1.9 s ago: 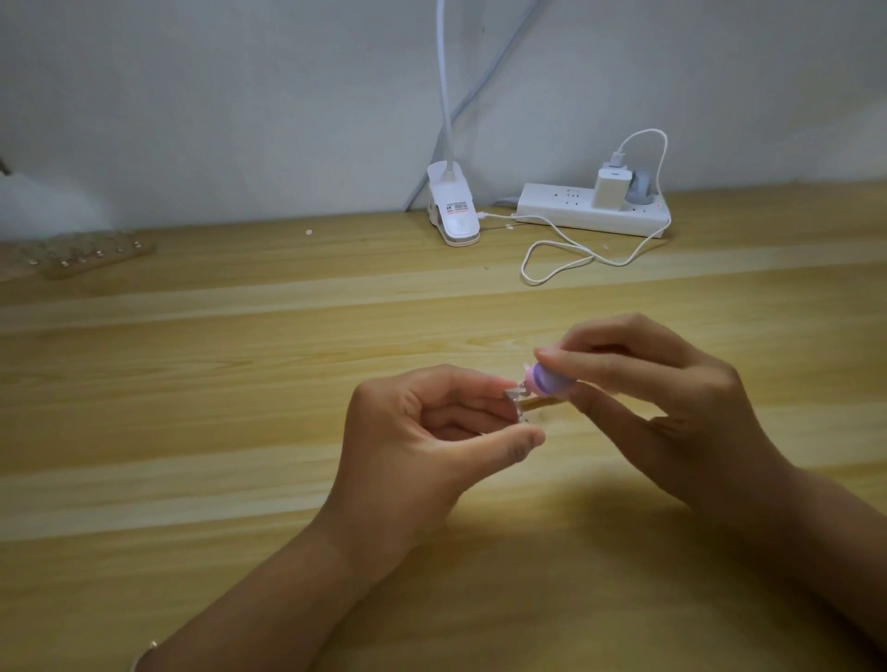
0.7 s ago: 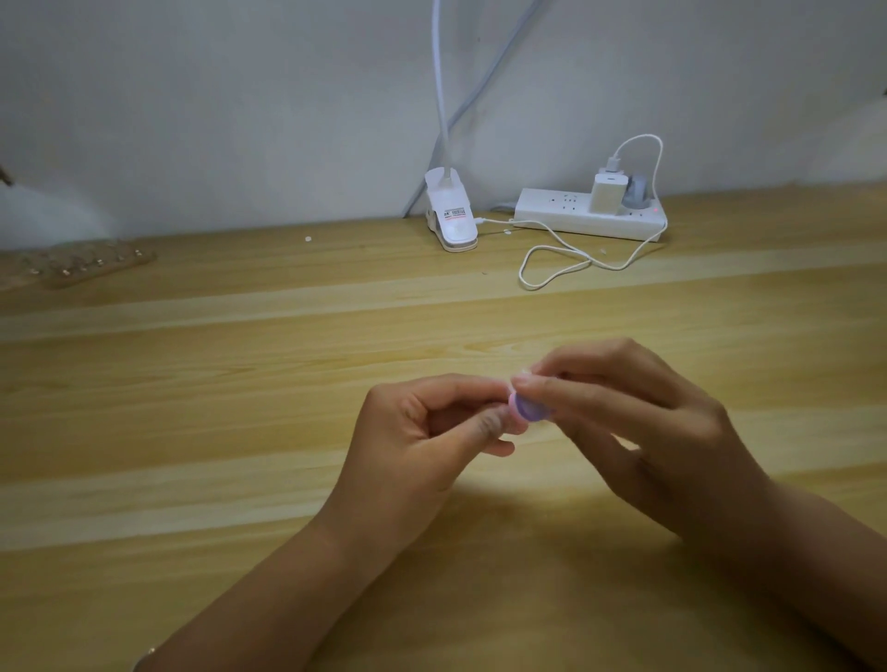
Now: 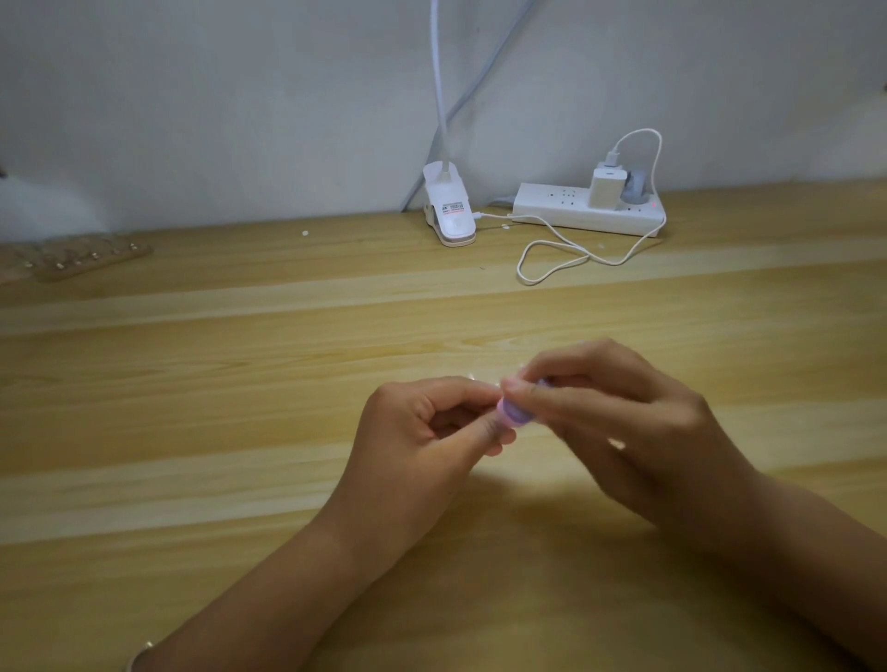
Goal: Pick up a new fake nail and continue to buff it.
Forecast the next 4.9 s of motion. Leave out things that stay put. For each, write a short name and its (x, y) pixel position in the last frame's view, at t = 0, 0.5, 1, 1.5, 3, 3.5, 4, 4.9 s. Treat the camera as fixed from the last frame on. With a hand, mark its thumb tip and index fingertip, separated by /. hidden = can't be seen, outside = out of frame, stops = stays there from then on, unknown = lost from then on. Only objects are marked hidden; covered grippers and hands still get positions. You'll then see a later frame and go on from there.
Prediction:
purple and pink nail buffer: (516, 410) (532, 396) (529, 409) (622, 362) (586, 351) (594, 369) (544, 415) (532, 424)
clear fake nail: hidden hidden hidden hidden (510, 399) (535, 414) (520, 408) hidden
left hand: (513, 412)/(527, 395) (511, 412)/(521, 396) (507, 405)/(521, 395) (483, 377)/(490, 361) (499, 391)/(497, 394) (525, 416)/(540, 418) (512, 415)/(529, 409) (525, 417)/(543, 419)
right hand: (550, 399)/(512, 374) (560, 388)/(533, 362) (547, 396)/(525, 374) (617, 386)/(584, 359) (568, 357)/(550, 349) (588, 382)/(566, 339) (559, 422)/(535, 397) (559, 416)/(534, 398)

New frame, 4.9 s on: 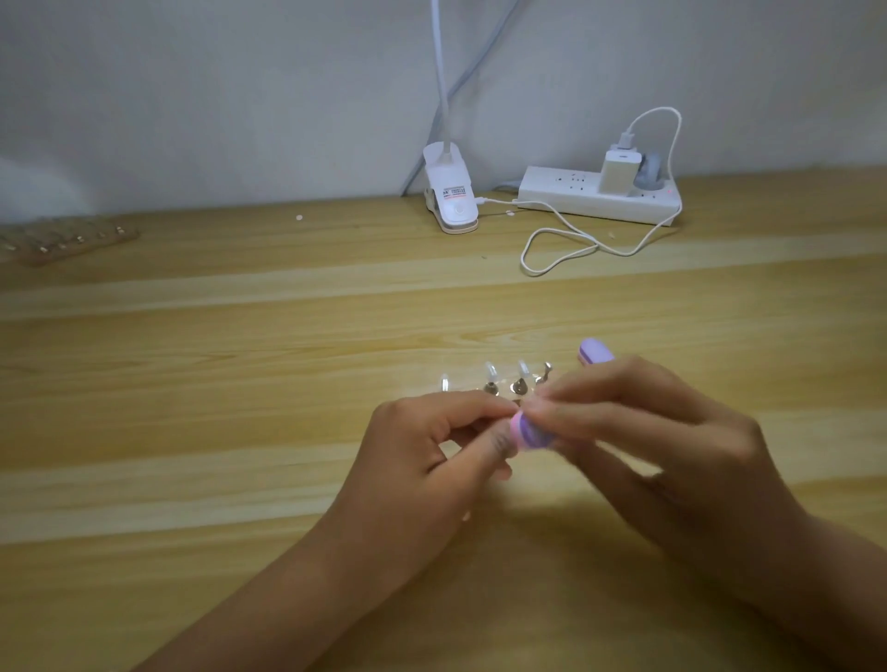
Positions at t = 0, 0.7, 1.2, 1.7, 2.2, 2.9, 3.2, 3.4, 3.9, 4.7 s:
purple and pink nail buffer: (531, 431) (540, 419) (523, 435) (530, 431) (541, 420) (524, 445) (529, 434) (525, 441) (541, 421) (549, 411)
left hand: (524, 425)/(543, 426) (518, 425)/(539, 430) (523, 422)/(545, 411) (510, 423)/(539, 407) (515, 421)/(538, 402) (518, 425)/(539, 408) (514, 427)/(533, 409) (515, 422)/(532, 406) (511, 418)/(525, 411) (509, 415)/(530, 419)
right hand: (560, 423)/(534, 404) (567, 417)/(537, 396) (564, 425)/(527, 402) (568, 420)/(530, 397) (578, 415)/(537, 390) (567, 431)/(524, 409) (568, 425)/(526, 407) (560, 430)/(523, 412) (571, 417)/(535, 393) (574, 408)/(544, 380)

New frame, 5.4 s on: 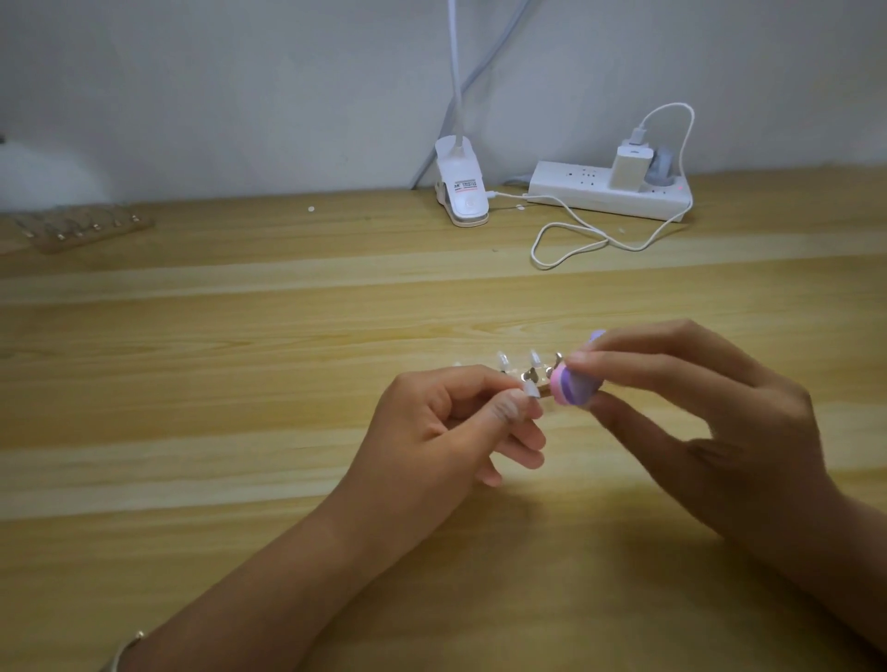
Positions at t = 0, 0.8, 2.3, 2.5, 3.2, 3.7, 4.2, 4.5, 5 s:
purple and pink nail buffer: (574, 384) (560, 411) (539, 421) (533, 426) (671, 348) (628, 408) (630, 396) (626, 402) (622, 411)
clear fake nail: (531, 389) hidden hidden hidden (582, 406) (564, 405) (547, 405) (548, 415) (548, 427)
small metal nail peg: hidden hidden hidden hidden (515, 384) (527, 396) (537, 405) hidden hidden
left hand: (520, 392)/(540, 411) (531, 401)/(547, 442) (538, 401)/(551, 405) (536, 410)/(557, 407) (509, 388)/(525, 398) (519, 405)/(534, 403) (533, 413)/(547, 404) (534, 418)/(554, 410) (539, 420)/(552, 427)
right hand: (588, 388)/(576, 355) (575, 409)/(558, 393) (578, 413)/(543, 393) (574, 418)/(537, 395) (657, 355)/(638, 365) (570, 418)/(577, 422) (566, 406)/(562, 435) (549, 415)/(553, 438) (530, 434)/(557, 454)

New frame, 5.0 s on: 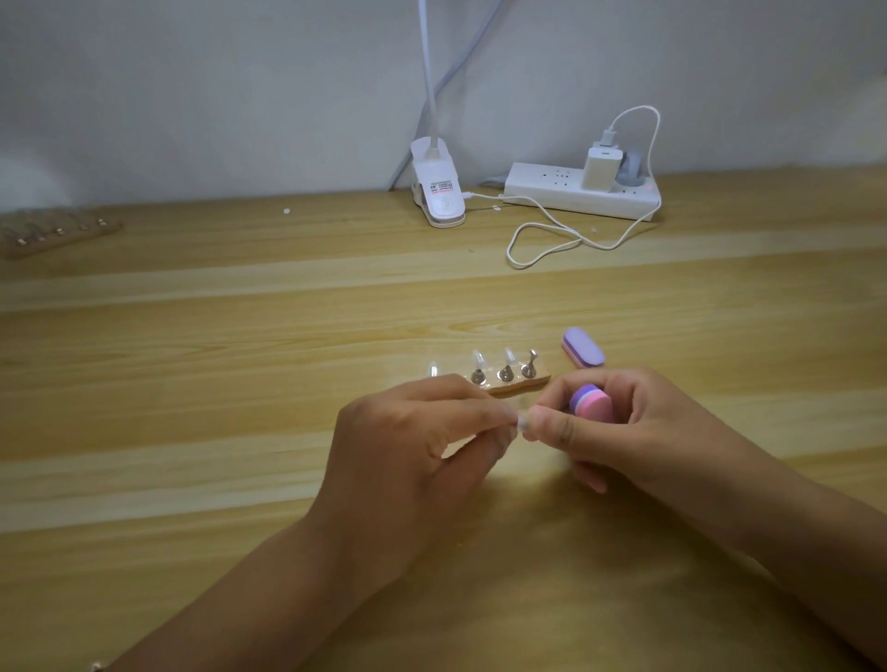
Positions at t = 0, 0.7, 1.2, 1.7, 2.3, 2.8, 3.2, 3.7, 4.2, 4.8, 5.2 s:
purple and pink nail buffer: (590, 405) (545, 384) (515, 414) (550, 373) (548, 388) (548, 385) (541, 399) (547, 387) (518, 435) (526, 434) (538, 401)
clear fake nail: (521, 423) (512, 394) (513, 396) (514, 398) (519, 402) (511, 406) stops
left hand: (512, 416)/(525, 422) (502, 405)/(512, 405) (509, 407)/(525, 401) (498, 402)/(521, 404) (506, 403)/(525, 435) (500, 395)/(500, 446) (509, 398)/(508, 449) (513, 403)/(503, 450) (515, 403)/(513, 457) (517, 403)/(517, 450) (511, 398)/(509, 446)
right hand: (503, 430)/(530, 448) (553, 397)/(533, 378) (535, 408)/(511, 390) (566, 375)/(549, 353) (562, 387)/(546, 370) (575, 378)/(546, 376) (564, 392)/(532, 384) (572, 380)/(545, 378) (555, 411)/(513, 406) (564, 407)/(521, 410) (573, 387)/(528, 378)

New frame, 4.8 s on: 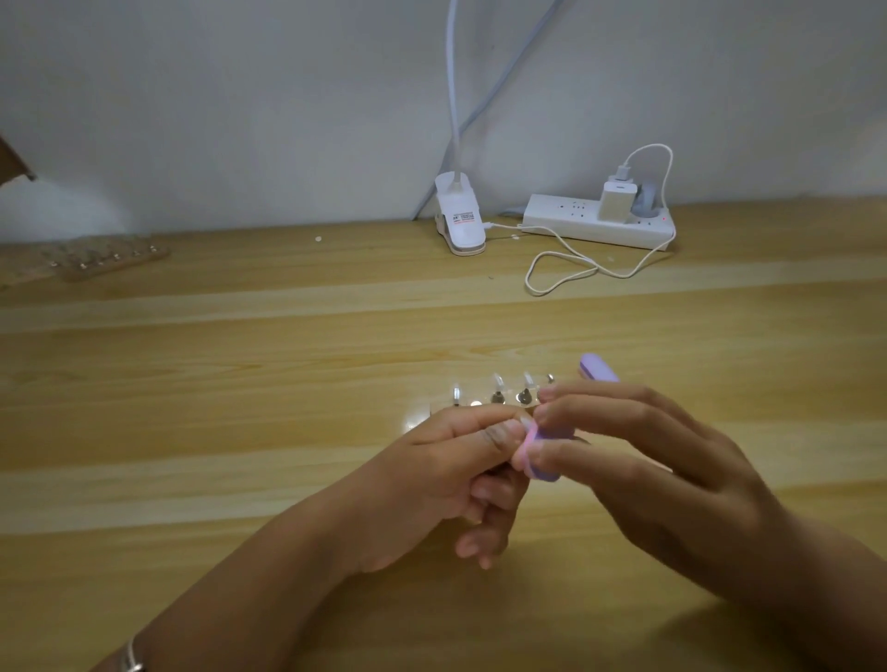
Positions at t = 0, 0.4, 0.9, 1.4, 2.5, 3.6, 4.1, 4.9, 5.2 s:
purple and pink nail buffer: (545, 454) (556, 423) (538, 445) (564, 401) (548, 438) (667, 280) (553, 247) (565, 233) (638, 397)
clear fake nail: (527, 424) (526, 423) (532, 428) (537, 433) hidden hidden hidden hidden (546, 405)
small metal nail peg: hidden hidden hidden hidden hidden (495, 377) (470, 361) (504, 387) (530, 414)
left hand: (536, 425)/(536, 469) (531, 420)/(529, 465) (535, 426)/(536, 476) (528, 431)/(530, 472) (530, 424)/(534, 469) (494, 393)/(513, 412) (470, 371)/(489, 392) (504, 396)/(516, 411) (525, 416)/(536, 432)
right hand: (580, 430)/(540, 431) (589, 411)/(547, 402) (573, 428)/(533, 422) (590, 397)/(561, 384) (576, 429)/(539, 420) (627, 284)/(622, 296) (538, 271)/(547, 271) (534, 260)/(547, 262) (545, 420)/(551, 407)

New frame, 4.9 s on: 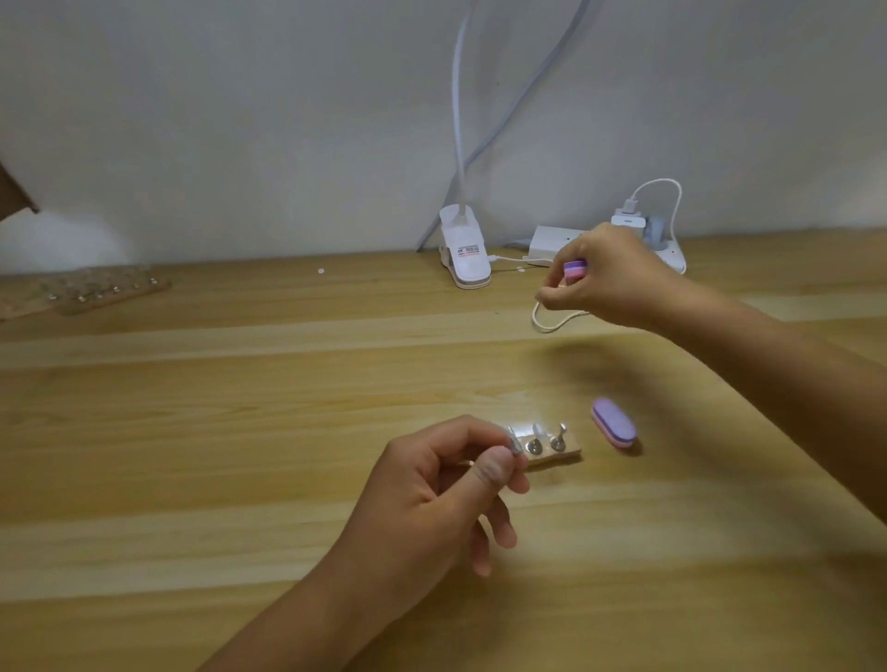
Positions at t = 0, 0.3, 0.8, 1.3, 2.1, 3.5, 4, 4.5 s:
purple and pink nail buffer: (574, 270) (663, 463) (679, 530) (684, 537) (631, 474) (573, 489) (580, 466) (572, 468)
clear fake nail: hidden (560, 466) (567, 504) (568, 509) (554, 488) (545, 493) (547, 498) (496, 428)
small metal nail peg: (514, 445) (543, 474) (562, 505) (565, 510) hidden hidden hidden hidden
left hand: (515, 456)/(528, 472) (537, 478)/(550, 496) (552, 504)/(568, 537) (557, 510)/(576, 551) (543, 499)/(563, 505) (540, 501)/(560, 531) (535, 502)/(555, 537) (492, 439)/(507, 437)
right hand: (542, 297)/(556, 300) (560, 486)/(567, 468) (578, 494)/(585, 484) (573, 497)/(578, 481) (639, 494)/(604, 473) (594, 483)/(566, 459) (605, 456)/(576, 447) (588, 457)/(570, 444)

